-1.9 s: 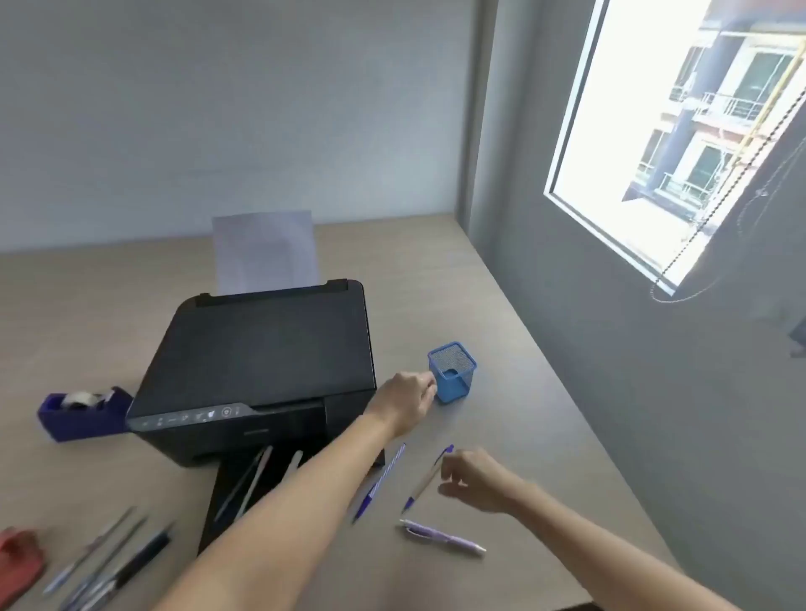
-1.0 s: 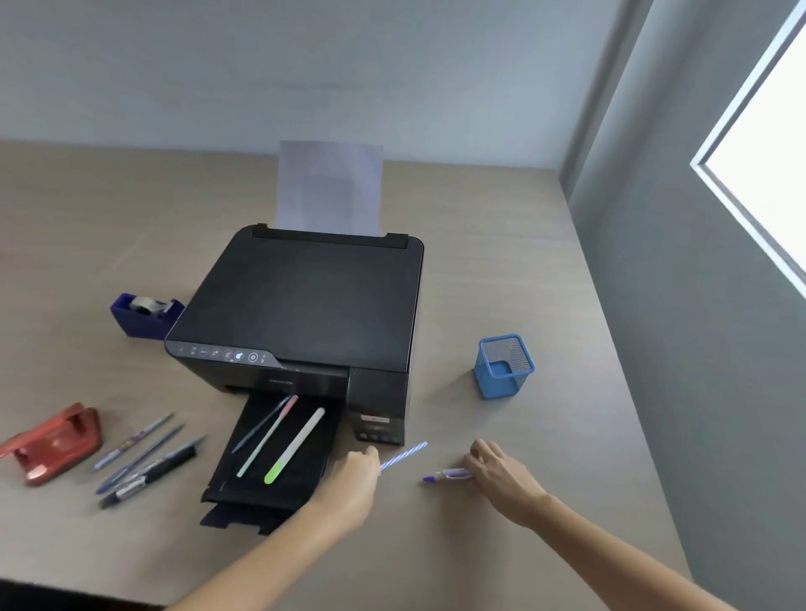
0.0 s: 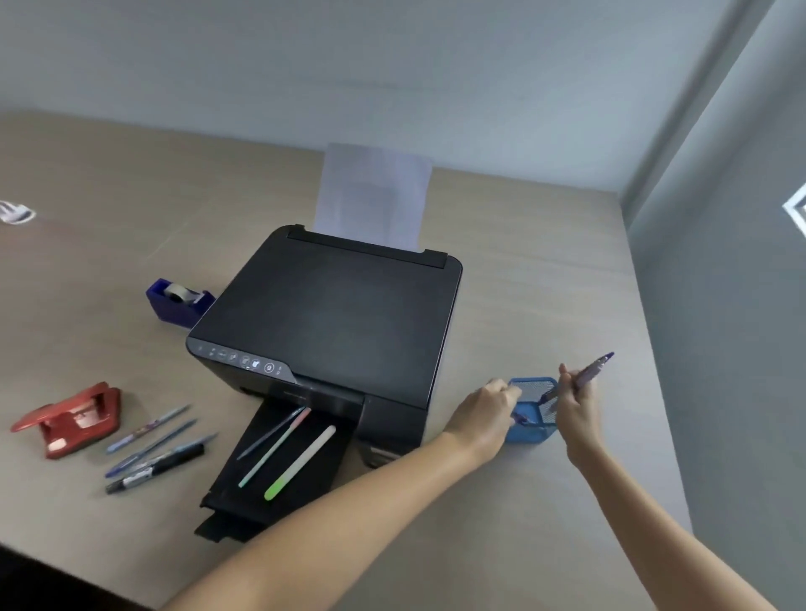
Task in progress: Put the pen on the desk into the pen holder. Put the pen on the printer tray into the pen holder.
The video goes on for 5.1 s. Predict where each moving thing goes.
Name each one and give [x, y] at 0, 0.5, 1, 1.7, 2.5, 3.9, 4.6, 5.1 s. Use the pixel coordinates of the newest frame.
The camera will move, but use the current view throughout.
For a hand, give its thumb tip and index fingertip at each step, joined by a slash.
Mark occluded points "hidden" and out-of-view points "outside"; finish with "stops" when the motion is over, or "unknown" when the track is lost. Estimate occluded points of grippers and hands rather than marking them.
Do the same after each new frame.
tan pen with blue ends: [573, 382] [547, 404] [547, 404] [547, 404] hidden hidden hidden hidden
white and purple pen: [583, 378] [553, 411] [553, 411] [553, 411] hidden hidden hidden hidden
white and green pen: [300, 462] [300, 462] [302, 461] [392, 437] hidden hidden hidden hidden
pair of blue and patterned pens: [150, 440] [150, 440] [150, 440] [150, 440] [150, 440] [159, 431] [100, 376] [227, 298]
black marker and clear pen bunch: [157, 465] [157, 465] [157, 465] [157, 465] hidden [100, 472] [102, 440] [212, 349]
left hand: [503, 415]/[508, 396] [284, 443]/[283, 453] [232, 463]/[240, 438] [246, 452]/[239, 467] [515, 389]/[518, 390] [153, 423]/[160, 416] [113, 368]/[101, 380] [243, 297]/[270, 276]
right hand: [565, 372]/[559, 379] [459, 448]/[456, 452] [305, 439]/[325, 449] [384, 425]/[400, 434] [574, 407]/[568, 401] [181, 462]/[182, 453] [195, 445]/[201, 439] [330, 388]/[336, 400]

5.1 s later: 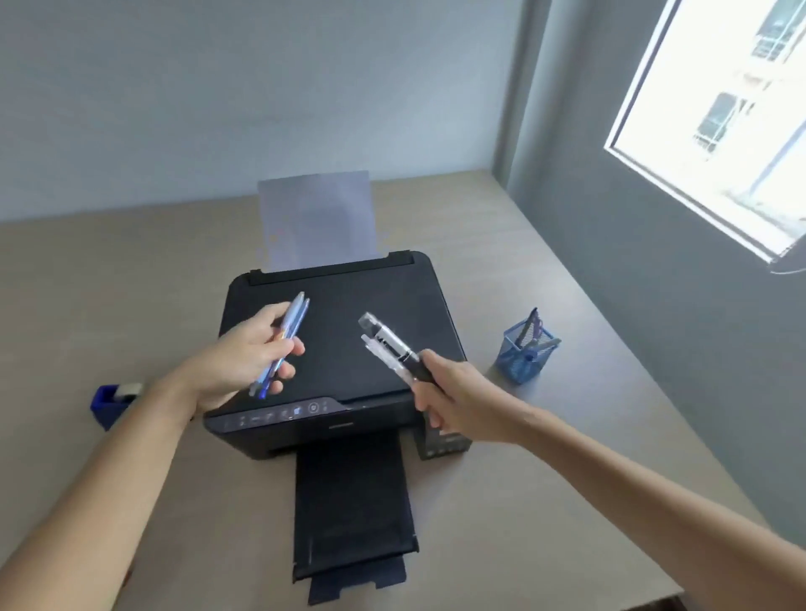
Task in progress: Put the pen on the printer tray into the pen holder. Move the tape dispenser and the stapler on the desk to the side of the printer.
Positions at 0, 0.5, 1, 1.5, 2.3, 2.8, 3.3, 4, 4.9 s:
pair of blue and patterned pens: [281, 345] [526, 342] hidden hidden hidden hidden hidden hidden hidden
black marker and clear pen bunch: [401, 355] [581, 330] [543, 304] stops
blue tape dispenser: [116, 403] [116, 403] [116, 403] [116, 403] [116, 403] [116, 403] [145, 400] [77, 394] [611, 338]
red hole punch (stapler): [94, 577] [94, 577] [94, 577] [94, 577] [94, 577] [94, 577] [116, 566] [71, 605] [544, 464]
left hand: [292, 340]/[307, 312] [526, 336]/[531, 333] [502, 306]/[494, 333] [486, 287]/[491, 316] [421, 231]/[443, 262] [119, 466]/[106, 468] [98, 554]/[75, 571] [51, 592]/outside [550, 456]/[541, 450]
right hand: [420, 382]/[430, 390] [582, 353]/[581, 346] [581, 320]/[568, 321] [531, 320]/[527, 325] [460, 262]/[454, 260] [200, 350]/[201, 339] [160, 421]/[192, 375] [67, 401]/[98, 363] [616, 346]/[631, 340]

